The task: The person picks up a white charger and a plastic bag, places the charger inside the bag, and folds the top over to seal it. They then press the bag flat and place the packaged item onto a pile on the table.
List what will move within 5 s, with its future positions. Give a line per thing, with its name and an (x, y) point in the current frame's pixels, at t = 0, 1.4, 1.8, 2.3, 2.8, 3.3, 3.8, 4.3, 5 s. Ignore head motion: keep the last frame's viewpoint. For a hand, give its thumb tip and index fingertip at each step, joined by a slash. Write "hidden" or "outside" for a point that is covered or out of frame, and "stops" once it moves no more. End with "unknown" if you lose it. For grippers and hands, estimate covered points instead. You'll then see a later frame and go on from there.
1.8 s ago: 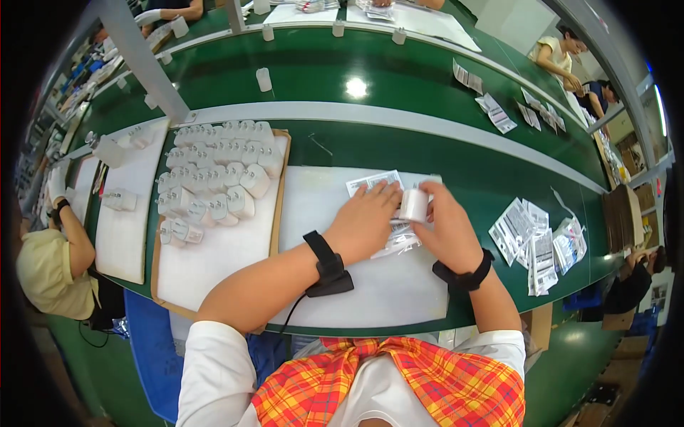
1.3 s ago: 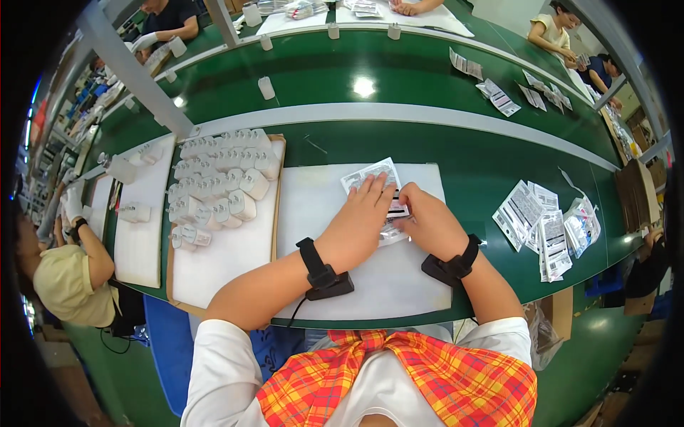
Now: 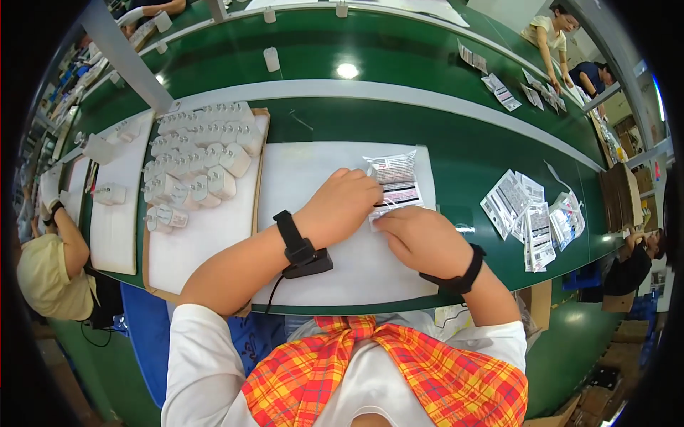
printed plastic bag 1: (393, 188) (394, 187) (399, 148) (464, 63) stops
white USB charger 2: (271, 60) (271, 60) (271, 60) (271, 60) (271, 60) (271, 60) (338, 55) (364, 147) (366, 169)
printed plastic bag 2: (502, 204) (502, 204) (500, 203) (498, 202) (438, 173) (355, 164) (365, 168) (353, 174) (356, 163)
left hand: (366, 212)/(378, 203) (374, 222)/(373, 197) (370, 213)/(359, 193) (368, 208)/(358, 192) (375, 186)/(374, 166) (366, 182)/(373, 168) (371, 199)/(382, 173) (358, 190)/(372, 165) (352, 183)/(360, 143)
right hand: (395, 229)/(381, 222) (425, 190)/(425, 149) (407, 157)/(403, 115) (487, 221)/(494, 203) (443, 194)/(447, 180) (377, 241)/(359, 225) (340, 59)/(357, 40) (379, 180)/(381, 139) (375, 192)/(380, 177)

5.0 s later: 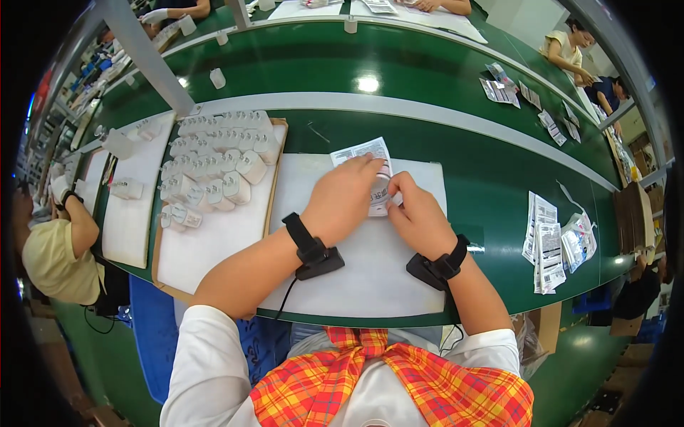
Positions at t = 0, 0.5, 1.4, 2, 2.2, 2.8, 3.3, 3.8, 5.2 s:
white USB charger 2: (379, 184) (406, 176) hidden hidden hidden hidden hidden hidden hidden
printed plastic bag 2: (370, 177) (402, 163) (405, 193) (404, 197) (406, 194) (408, 197) (440, 109) (495, 77) (495, 77)
white USB charger 3: (217, 78) (217, 78) (217, 78) (217, 78) (217, 78) (217, 78) (217, 78) (217, 78) (295, 71)
printed plastic bag 3: hidden hidden hidden hidden hidden (551, 251) (551, 251) (550, 257) (364, 187)
left hand: (366, 197)/(376, 158) (386, 183)/(383, 168) (376, 214)/(395, 206) (378, 216)/(393, 205) (383, 222)/(393, 206) (387, 222)/(382, 200) (380, 219)/(378, 196) (380, 211)/(379, 191) (385, 226)/(389, 204)
right hand: (389, 207)/(394, 192) (432, 186)/(430, 166) (408, 233)/(397, 225) (434, 240)/(432, 237) (554, 305)/(555, 305) (437, 197)/(444, 162) (460, 115)/(473, 84) (555, 275)/(556, 261) (290, 71)/(299, 61)

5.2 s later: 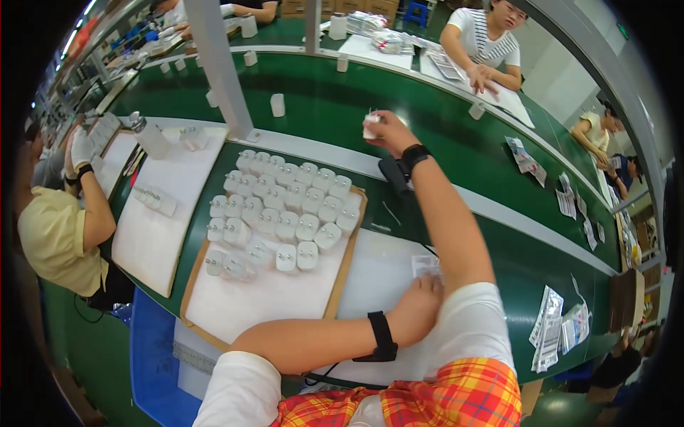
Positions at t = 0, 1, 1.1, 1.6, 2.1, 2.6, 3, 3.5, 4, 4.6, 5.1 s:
white USB charger 3: (372, 127) hidden hidden (469, 319) (477, 308) (486, 312) hidden hidden hidden hidden hidden
printed plastic bag 3: (427, 275) (445, 286) (453, 296) (463, 286) (477, 270) (481, 269) (462, 290) (461, 287) (463, 290) (456, 287) (535, 180)
left hand: (427, 305)/(435, 286) (421, 293)/(440, 263) (427, 289)/(441, 256) (450, 268)/(447, 264) (446, 263)/(447, 254) (451, 264)/(453, 255) (429, 284)/(438, 281) (428, 294)/(443, 290) (434, 307)/(446, 293) (433, 306)/(436, 291) (426, 292)/(423, 284)
right hand: (365, 124)/(372, 113) (436, 302)/(449, 286) (446, 302)/(454, 288) (458, 282)/(447, 281) (484, 269)/(472, 266) (488, 270)/(477, 266) (476, 297)/(469, 289) (438, 310)/(436, 304) (538, 389)/(542, 386) (472, 285)/(485, 251) (555, 318)/(558, 305)

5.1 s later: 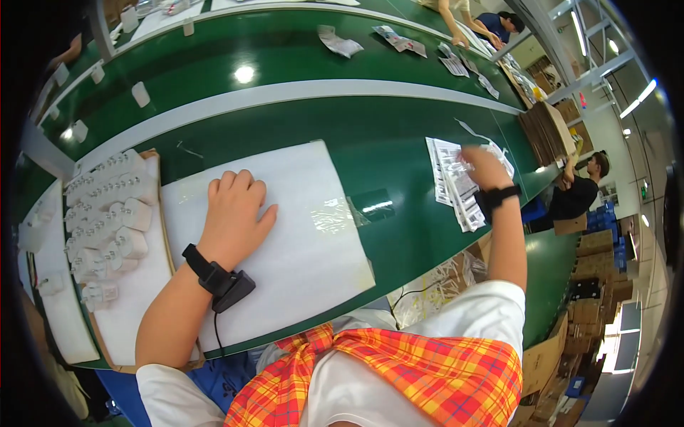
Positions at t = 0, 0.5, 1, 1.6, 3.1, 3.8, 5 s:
white USB charger 4: (140, 94) (140, 94) (140, 94) (147, 104) (246, 152) hidden hidden
printed plastic bag 4: (462, 187) (374, 169) (273, 188) (252, 187) (262, 183) (249, 174) (280, 164)
left hand: (270, 210)/(259, 204) (279, 196)/(276, 173) (277, 215)/(271, 175) (279, 210)/(280, 183) (263, 198)/(262, 168) (247, 193)/(244, 160) (255, 184)/(265, 167)
right hand: (462, 169)/(456, 155) (377, 194)/(374, 180) (343, 261)/(313, 247) (181, 72)/(196, 58) (267, 175)/(254, 136) (276, 190)/(275, 175) (313, 165)/(306, 160)

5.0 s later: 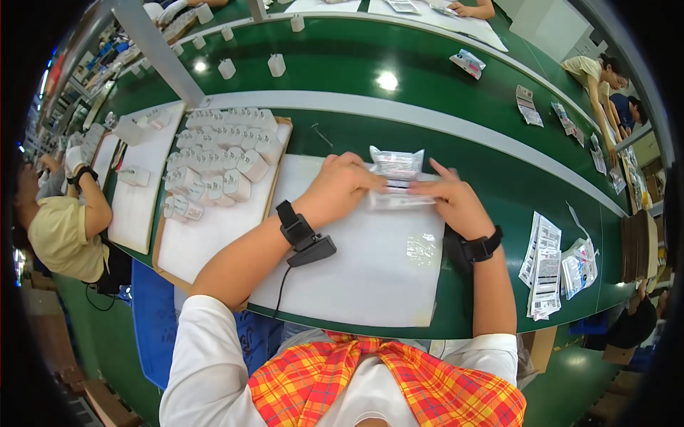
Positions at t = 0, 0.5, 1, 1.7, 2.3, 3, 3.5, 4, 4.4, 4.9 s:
printed plastic bag 4: (398, 179) (401, 183) (403, 186) (409, 192) (482, 82) (515, 91) stops
white USB charger 5: (277, 65) (277, 65) (277, 65) (277, 65) (277, 65) (277, 65) (277, 65) (335, 87) (406, 230) hidden
printed plastic bag 5: hidden hidden hidden (534, 271) (534, 271) (372, 210) (363, 200) (366, 198) (377, 203) (377, 203)
left hand: (369, 188)/(384, 176) (365, 205)/(383, 194) (371, 211)/(381, 199) (375, 216)/(374, 191) (366, 210)/(371, 176) (381, 208)/(395, 185) (380, 223)/(395, 196) (361, 222)/(379, 194) (370, 215)/(383, 186) (361, 210)/(381, 180)
right hand: (427, 193)/(422, 186) (381, 218)/(380, 213) (525, 292)/(526, 290) (422, 201)/(431, 165) (539, 199)/(544, 177) (398, 228)/(384, 215) (401, 202)/(381, 191) (332, 92)/(342, 74) (393, 247)/(396, 212) (381, 219)/(389, 199)

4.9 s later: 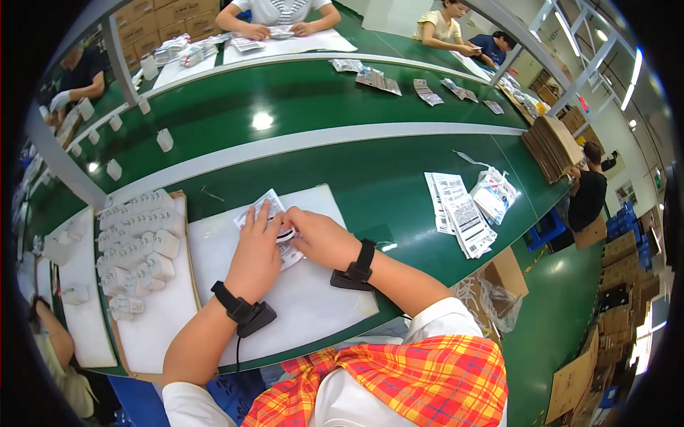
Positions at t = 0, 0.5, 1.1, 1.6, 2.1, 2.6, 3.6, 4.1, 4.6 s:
printed plastic bag 5: (274, 230) (289, 213) (280, 192) (297, 215) (297, 215) (299, 217) (304, 217) (297, 190) (310, 77)
left hand: (272, 244)/(277, 212) (281, 227)/(277, 200) (268, 205)/(274, 206) (289, 240)/(302, 226) (287, 238)/(300, 224) (286, 238)/(299, 223) (296, 246)/(292, 223) (285, 245)/(279, 215) (286, 242)/(282, 214)
right hand: (292, 245)/(290, 225) (313, 216)/(309, 196) (310, 197)/(299, 203) (314, 244)/(305, 243) (301, 248)/(301, 244) (308, 246)/(303, 242) (341, 220)/(344, 176) (312, 184)/(305, 144) (481, 235)/(477, 229)

